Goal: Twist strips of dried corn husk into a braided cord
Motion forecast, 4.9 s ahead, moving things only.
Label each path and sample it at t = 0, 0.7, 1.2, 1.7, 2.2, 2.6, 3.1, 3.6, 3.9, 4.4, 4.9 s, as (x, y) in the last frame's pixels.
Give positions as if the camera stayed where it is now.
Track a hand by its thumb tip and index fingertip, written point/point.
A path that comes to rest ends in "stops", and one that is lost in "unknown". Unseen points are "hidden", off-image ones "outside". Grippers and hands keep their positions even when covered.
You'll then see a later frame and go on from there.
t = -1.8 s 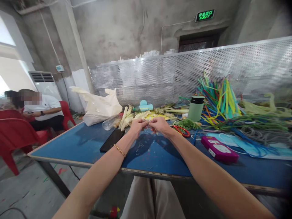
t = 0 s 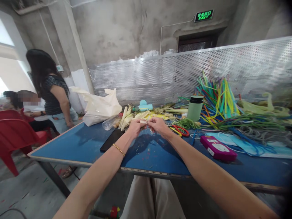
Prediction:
left hand: (149, 123)/(146, 123) (150, 122)/(146, 124) (150, 123)/(146, 124) (151, 124)/(146, 125) (151, 125)/(149, 125) (151, 122)/(146, 125) (150, 126)/(148, 126) (150, 126)/(148, 127) (152, 125)/(148, 126) (150, 127)/(148, 127) (151, 128)/(148, 129)

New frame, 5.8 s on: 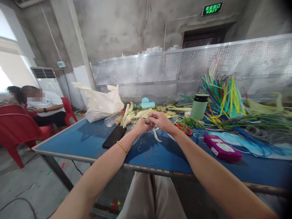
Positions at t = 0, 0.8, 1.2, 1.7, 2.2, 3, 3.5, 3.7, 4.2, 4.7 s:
pale corn husk cord with loose strip ends: (152, 125) (150, 119) (151, 120) (150, 119) (150, 119) (152, 121) (152, 121) (151, 121) (153, 123) (153, 124)
left hand: (154, 127)/(152, 128) (151, 120)/(149, 119) (152, 120)/(151, 120) (152, 120)/(150, 120) (152, 121)/(150, 121) (153, 120)/(150, 122) (153, 122)/(150, 123) (152, 122)/(150, 123) (154, 124)/(152, 125) (155, 124)/(152, 126)

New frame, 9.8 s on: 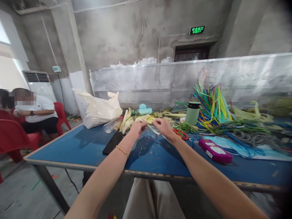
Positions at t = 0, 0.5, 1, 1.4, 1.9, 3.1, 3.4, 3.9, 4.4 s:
right hand: (154, 122)/(156, 127) (151, 125)/(152, 128) (149, 126)/(150, 129) (149, 126)/(149, 128) (149, 125)/(150, 128) (150, 126)/(151, 128) (150, 127)/(151, 130) (150, 127)/(152, 130) (152, 123)/(154, 125)

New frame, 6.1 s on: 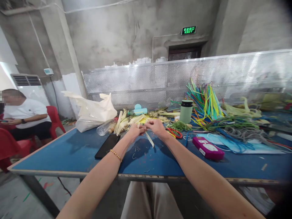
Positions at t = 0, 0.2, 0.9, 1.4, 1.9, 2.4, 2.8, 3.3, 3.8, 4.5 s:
left hand: (148, 130)/(146, 132) (148, 130)/(146, 131) (148, 126)/(146, 129) (144, 125)/(143, 125) (145, 125)/(143, 124) (144, 126)/(143, 126) (148, 128)/(146, 130) (145, 129)/(144, 125) (145, 126)/(144, 124) (136, 123)/(137, 122)
right hand: (145, 125)/(146, 129) (145, 124)/(146, 128) (146, 123)/(147, 128) (145, 124)/(143, 123) (147, 125)/(144, 123) (144, 124)/(141, 121) (143, 122)/(143, 123) (146, 123)/(145, 121) (147, 123)/(145, 124) (147, 123)/(148, 126)

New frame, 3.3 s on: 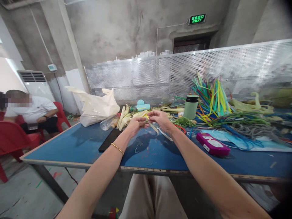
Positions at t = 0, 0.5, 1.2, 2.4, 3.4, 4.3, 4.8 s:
left hand: (148, 124)/(147, 121) (148, 121)/(147, 119) (139, 118)/(140, 117) (148, 124)/(149, 126) stops
right hand: (150, 118)/(148, 116) (150, 119)/(148, 119) (150, 119)/(151, 122) (150, 121)/(151, 123) (151, 114)/(152, 115) (148, 120)/(150, 122) (149, 118)/(152, 123)

